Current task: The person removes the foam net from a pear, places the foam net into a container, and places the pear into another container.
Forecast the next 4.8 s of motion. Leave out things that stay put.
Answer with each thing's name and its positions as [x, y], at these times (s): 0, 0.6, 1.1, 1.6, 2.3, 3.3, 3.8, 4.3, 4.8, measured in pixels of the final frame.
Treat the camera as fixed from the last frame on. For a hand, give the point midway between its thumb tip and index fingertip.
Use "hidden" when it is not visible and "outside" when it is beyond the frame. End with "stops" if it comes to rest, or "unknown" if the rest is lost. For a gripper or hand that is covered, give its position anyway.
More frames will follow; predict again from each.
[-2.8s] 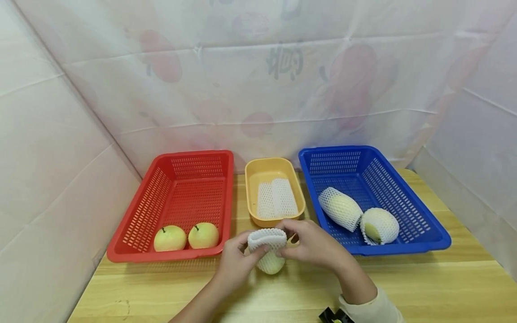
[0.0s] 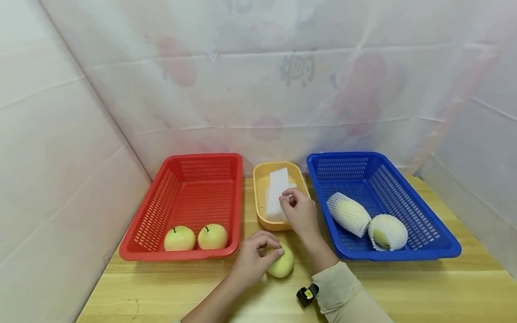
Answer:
yellow pear: [279, 262] [280, 262] [280, 262] [279, 261] [280, 260] [278, 244] [277, 237] [274, 237] [221, 208]
white foam net: [279, 188] [269, 196] [272, 196] stops
left hand: [287, 254] [287, 254] [287, 254] [286, 252] [289, 257] [282, 240] [280, 235] [277, 234] [226, 206]
right hand: [285, 198] [273, 204] [277, 204] [278, 227] [281, 253] [279, 236] [275, 240] [273, 240] [288, 228]

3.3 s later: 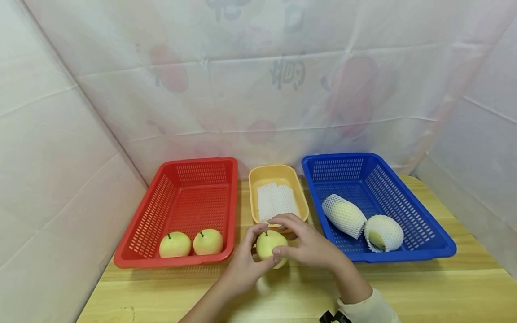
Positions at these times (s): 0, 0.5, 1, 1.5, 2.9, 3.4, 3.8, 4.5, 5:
yellow pear: [271, 248] [269, 241] [267, 241] [213, 213] [196, 222] stops
left hand: [277, 243] [274, 239] [271, 238] [220, 211] [201, 222] [200, 214] [205, 208] [295, 233] [347, 255]
right hand: [274, 240] [269, 243] [267, 244] [282, 231] [294, 225] [294, 224] [327, 207] [377, 224] [379, 230]

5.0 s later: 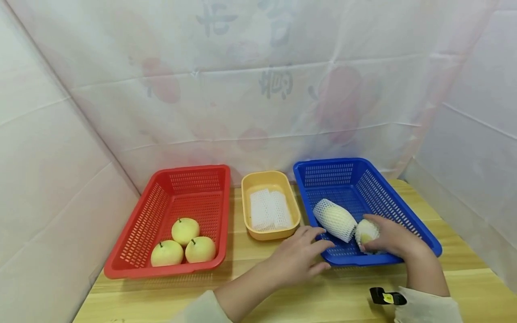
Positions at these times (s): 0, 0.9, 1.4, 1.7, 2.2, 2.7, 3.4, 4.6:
yellow pear: [370, 235] [377, 229] [355, 218] [325, 230] [301, 239] [280, 241] [271, 255] [269, 264]
white foam net: [370, 231] [377, 226] [355, 216] [325, 227] [300, 237] [281, 243] [270, 257] [269, 265]
left hand: [337, 259] [337, 259] [330, 246] [317, 246] [304, 246] [285, 238] [279, 250] [276, 260]
right hand: [369, 233] [375, 226] [352, 217] [323, 225] [300, 232] [288, 232] [279, 241] [272, 263]

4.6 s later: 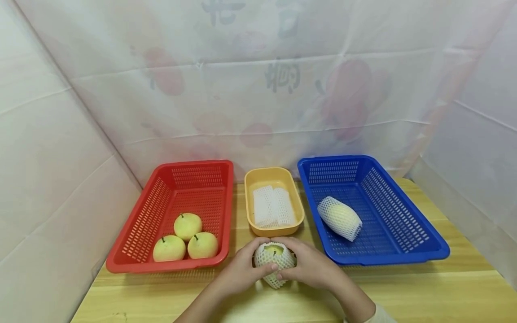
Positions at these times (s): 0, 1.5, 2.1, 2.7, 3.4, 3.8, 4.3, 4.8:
white foam net: [274, 264] [273, 259] [272, 259] [272, 258] [272, 256] [271, 254] stops

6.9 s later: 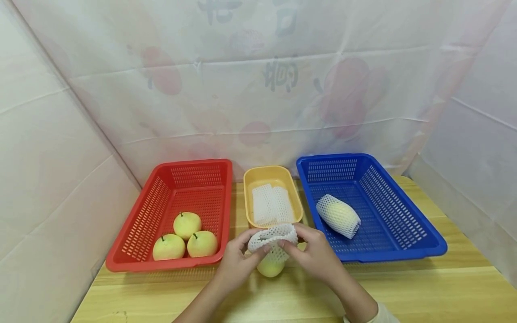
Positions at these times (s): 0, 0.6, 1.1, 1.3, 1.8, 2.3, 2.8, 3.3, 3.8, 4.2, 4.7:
white foam net: [272, 243] [270, 228] [268, 227] [265, 225] [260, 222] [257, 218] [267, 205] [270, 194] [270, 202] stops
left hand: [272, 243] [262, 234] [264, 238] [267, 239] [268, 238] [267, 238] [267, 235] [281, 257] stops
right hand: [282, 243] [290, 231] [287, 238] [277, 242] [274, 232] [272, 231] [286, 214] [288, 200] [281, 201] [271, 209] [270, 218]

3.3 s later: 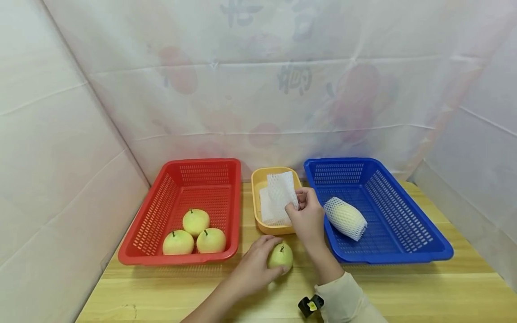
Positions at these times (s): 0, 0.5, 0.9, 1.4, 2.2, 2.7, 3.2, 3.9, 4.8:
yellow pear: [279, 258] [279, 258] [280, 258] [280, 258] [280, 258] [281, 258] [281, 258] [279, 242] [263, 222]
white foam net: [282, 194] [281, 201] [278, 202] [281, 204] [283, 200] [288, 201] stops
left hand: [289, 256] [289, 256] [288, 255] [289, 254] [290, 254] [290, 254] [290, 254] [285, 240] [262, 220]
right hand: [298, 201] [290, 201] [279, 209] [277, 218] [276, 214] [280, 254] [282, 252] [278, 235] [265, 225]

